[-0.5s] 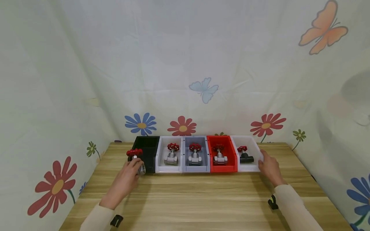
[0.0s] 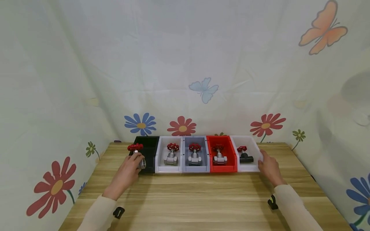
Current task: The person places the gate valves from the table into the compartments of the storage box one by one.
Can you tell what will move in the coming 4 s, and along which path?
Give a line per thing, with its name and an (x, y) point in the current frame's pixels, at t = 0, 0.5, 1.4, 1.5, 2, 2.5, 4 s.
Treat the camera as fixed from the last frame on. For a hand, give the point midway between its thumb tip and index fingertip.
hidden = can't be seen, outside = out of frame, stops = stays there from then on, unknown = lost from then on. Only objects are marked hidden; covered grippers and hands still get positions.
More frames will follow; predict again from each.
silver gate valve with red handwheel: (138, 155) (139, 151) (143, 149) (143, 149) (145, 149) (147, 150) (148, 153)
left hand: (140, 162) (140, 157) (142, 156) (142, 155) (144, 155) (145, 156) (146, 158)

